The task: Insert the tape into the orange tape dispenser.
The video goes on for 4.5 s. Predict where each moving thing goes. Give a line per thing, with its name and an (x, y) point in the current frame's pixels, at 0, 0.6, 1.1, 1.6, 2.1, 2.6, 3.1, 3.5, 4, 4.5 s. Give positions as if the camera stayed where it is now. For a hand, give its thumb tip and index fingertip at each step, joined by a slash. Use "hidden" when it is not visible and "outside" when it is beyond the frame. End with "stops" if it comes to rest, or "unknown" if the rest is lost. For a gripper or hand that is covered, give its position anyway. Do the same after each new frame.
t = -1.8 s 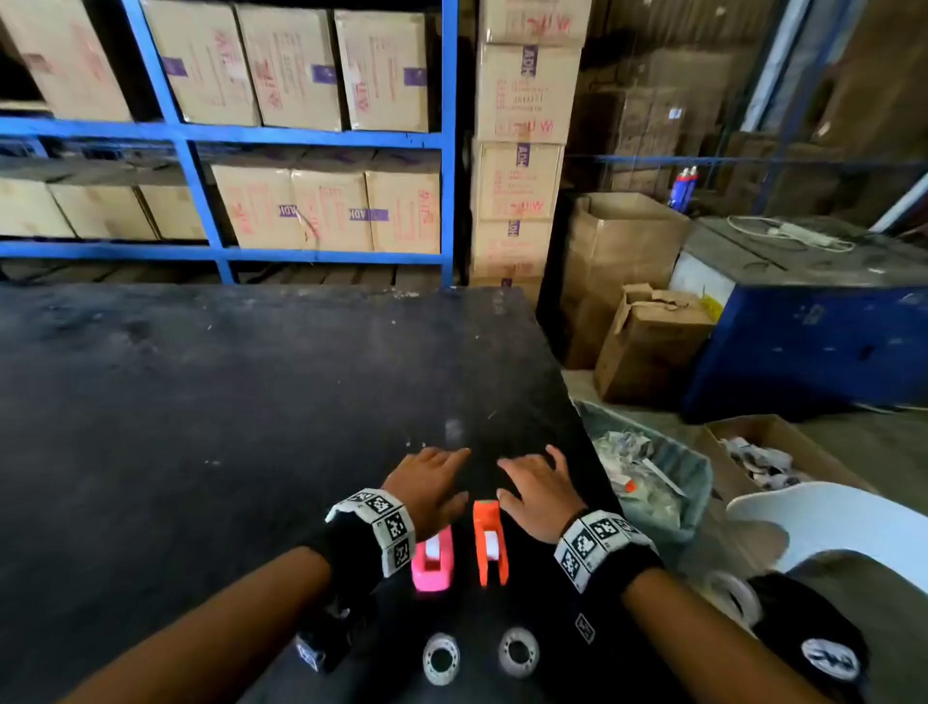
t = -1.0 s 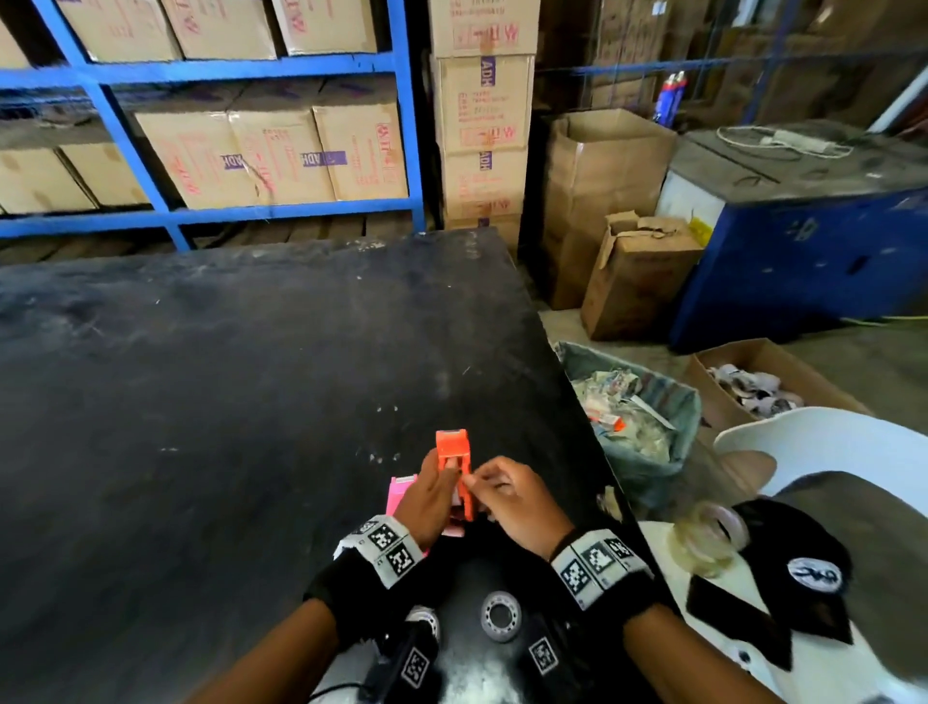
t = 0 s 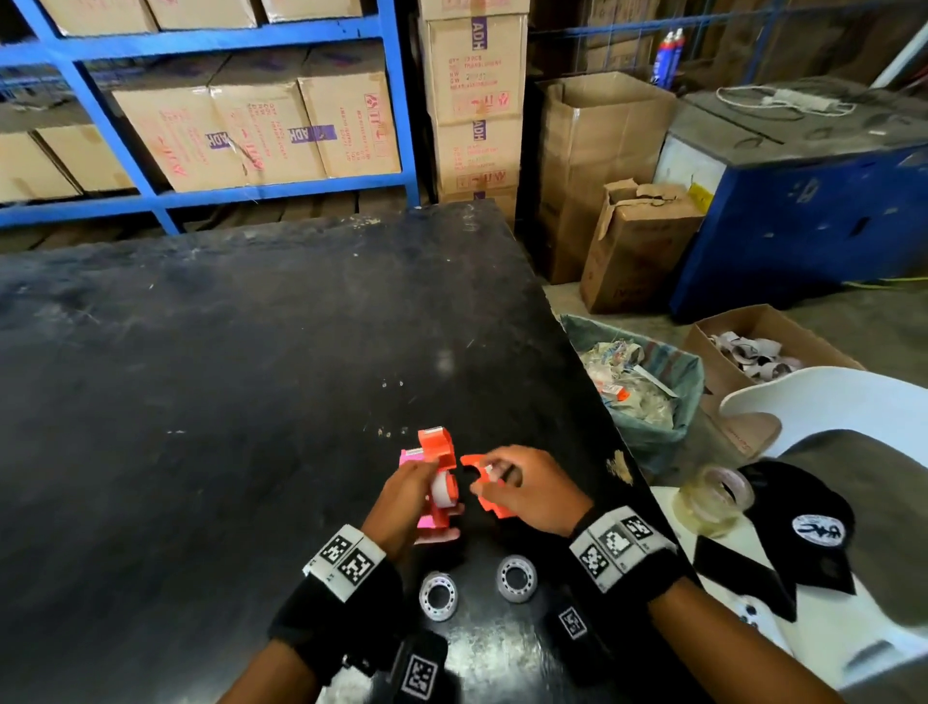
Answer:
orange tape dispenser body: (439, 467) (485, 496) (425, 520) (416, 502) (421, 488) (420, 487) (444, 466) (454, 447) (450, 432) (443, 439)
orange dispenser side cover: (487, 483) (502, 501) (502, 501) (502, 501) (483, 482) (448, 482) (470, 466) (472, 449) (468, 435) (459, 447)
small white tape roll: (442, 489) (586, 589) (576, 594) stops
small clear tape roll: (516, 578) (516, 578) (490, 546) (432, 511) (434, 504) (429, 502) (444, 488) (452, 467) (456, 453) (448, 457)
left hand: (441, 461)/(455, 471) (495, 486)/(492, 491) (434, 506)/(431, 505) (423, 493)/(428, 499) (425, 485)/(436, 484) (417, 480)/(441, 483) (439, 457)/(464, 463) (447, 437)/(467, 432) (449, 421)/(456, 416) (440, 419)/(447, 414)
right hand: (474, 488)/(475, 473) (573, 613)/(575, 575) (486, 567)/(481, 531) (434, 532)/(427, 493) (481, 490)/(479, 476) (450, 486)/(443, 462) (470, 479)/(467, 444) (471, 463)/(468, 428) (458, 439)/(452, 414) (451, 426)/(451, 423)

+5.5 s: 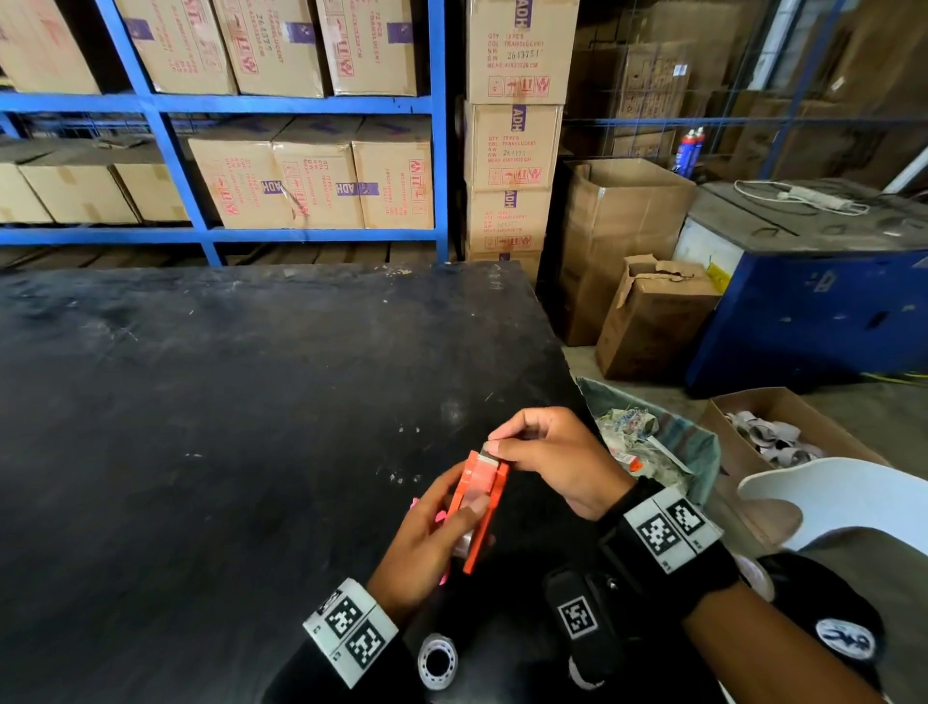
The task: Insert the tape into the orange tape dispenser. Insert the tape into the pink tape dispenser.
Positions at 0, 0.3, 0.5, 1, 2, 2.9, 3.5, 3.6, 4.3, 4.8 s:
orange tape dispenser body: (476, 504) (474, 487) (464, 479) (451, 475) (493, 506) (499, 530) (478, 549) stops
orange dispenser side cover: (487, 515) (487, 499) (474, 488) (461, 479) (493, 514) (512, 539) (501, 549) stops
small clear tape roll: (464, 537) (466, 521) (450, 503) (447, 496) hidden (502, 546) stops
left hand: (485, 500)/(487, 460) (479, 476)/(484, 442) (458, 465)/(476, 449) (445, 451)/(465, 434) (470, 473)/(486, 446) (499, 503)/(506, 539) (476, 519)/(482, 531) (441, 522)/(442, 507) (448, 569)/(431, 552) (447, 560)/(425, 561)
right hand: (488, 446)/(489, 442) (503, 434)/(497, 435) (493, 453)/(487, 442) (464, 471)/(459, 451) (478, 443)/(475, 458) (511, 524)/(505, 546) (517, 506)/(512, 507) (504, 490)/(498, 487) (433, 555)/(436, 542) (446, 533)/(447, 518)

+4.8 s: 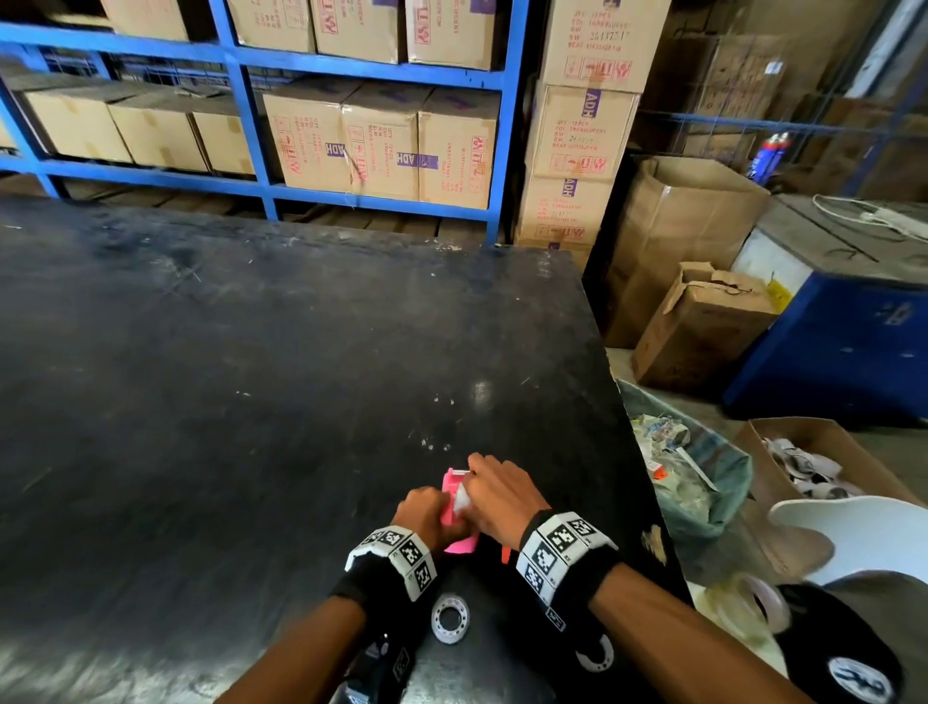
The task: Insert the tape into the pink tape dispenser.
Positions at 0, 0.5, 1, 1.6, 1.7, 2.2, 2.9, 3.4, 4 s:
small clear tape roll: (450, 618) (450, 618) (450, 618) (450, 618) (450, 618) (448, 557) (460, 503) (469, 482) (456, 498)
small white tape roll: (463, 499) (526, 502) (535, 531) (514, 632) (516, 632) stops
small clear plastic spindle: hidden (526, 506) (534, 531) (450, 562) (433, 566) (419, 559) (460, 504) (468, 481) (457, 496)
left hand: (470, 527)/(448, 524) (495, 484)/(495, 502) (548, 529)/(550, 530) (453, 559)/(455, 550) (437, 568)/(441, 555) (414, 562)/(418, 547) (472, 506)/(472, 504) (445, 505)/(445, 476) (470, 540)/(461, 513)
right hand: (473, 501)/(476, 488) (525, 518)/(520, 482) (539, 544)/(531, 502) (495, 642)/(502, 621) (476, 623)/(493, 606) (445, 579)/(451, 518) (454, 519)/(467, 453) (464, 500)/(463, 467) (453, 510)/(461, 490)

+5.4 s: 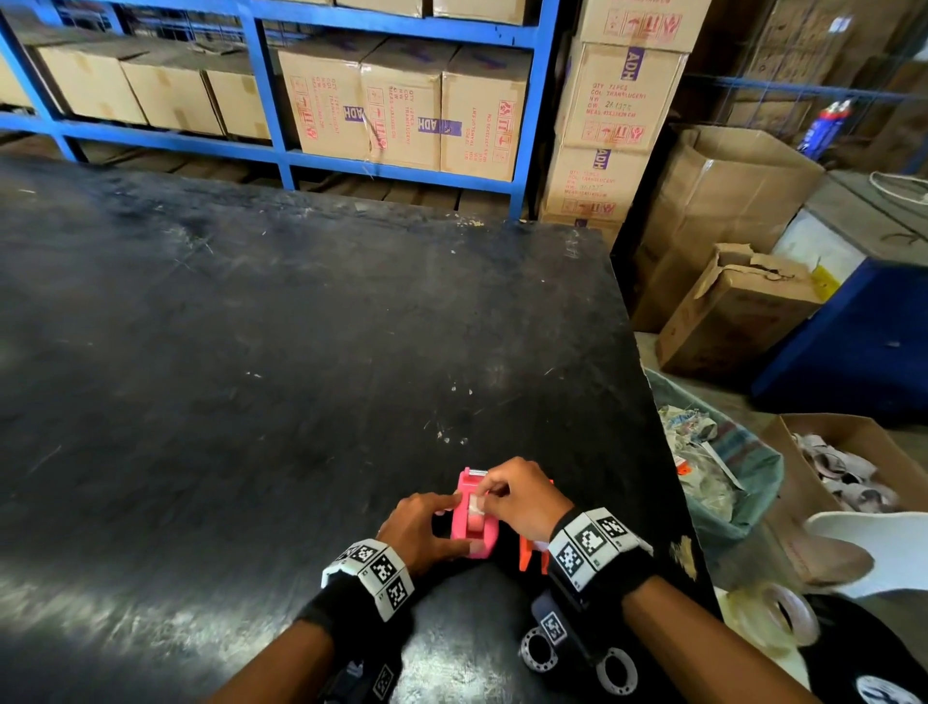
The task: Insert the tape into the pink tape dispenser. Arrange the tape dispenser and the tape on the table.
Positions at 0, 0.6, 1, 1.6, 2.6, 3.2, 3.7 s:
small white tape roll: (616, 672) (616, 672) (616, 672) (616, 672) (611, 668) (428, 526) (425, 522)
small white tape roll: (539, 649) (539, 649) (539, 649) (539, 649) (540, 647) (374, 530) (381, 521)
left hand: (481, 546)/(464, 500) (487, 550)/(459, 499) (483, 544)/(485, 494) (483, 547)/(481, 499) (542, 658)/(544, 606) (389, 549)/(376, 526) (392, 537)/(383, 469)
right hand: (479, 500)/(474, 498) (483, 468)/(474, 468) (485, 464)/(474, 464) (480, 462)/(472, 461) (603, 667)/(598, 621) (431, 533)/(418, 503) (427, 532)/(422, 488)

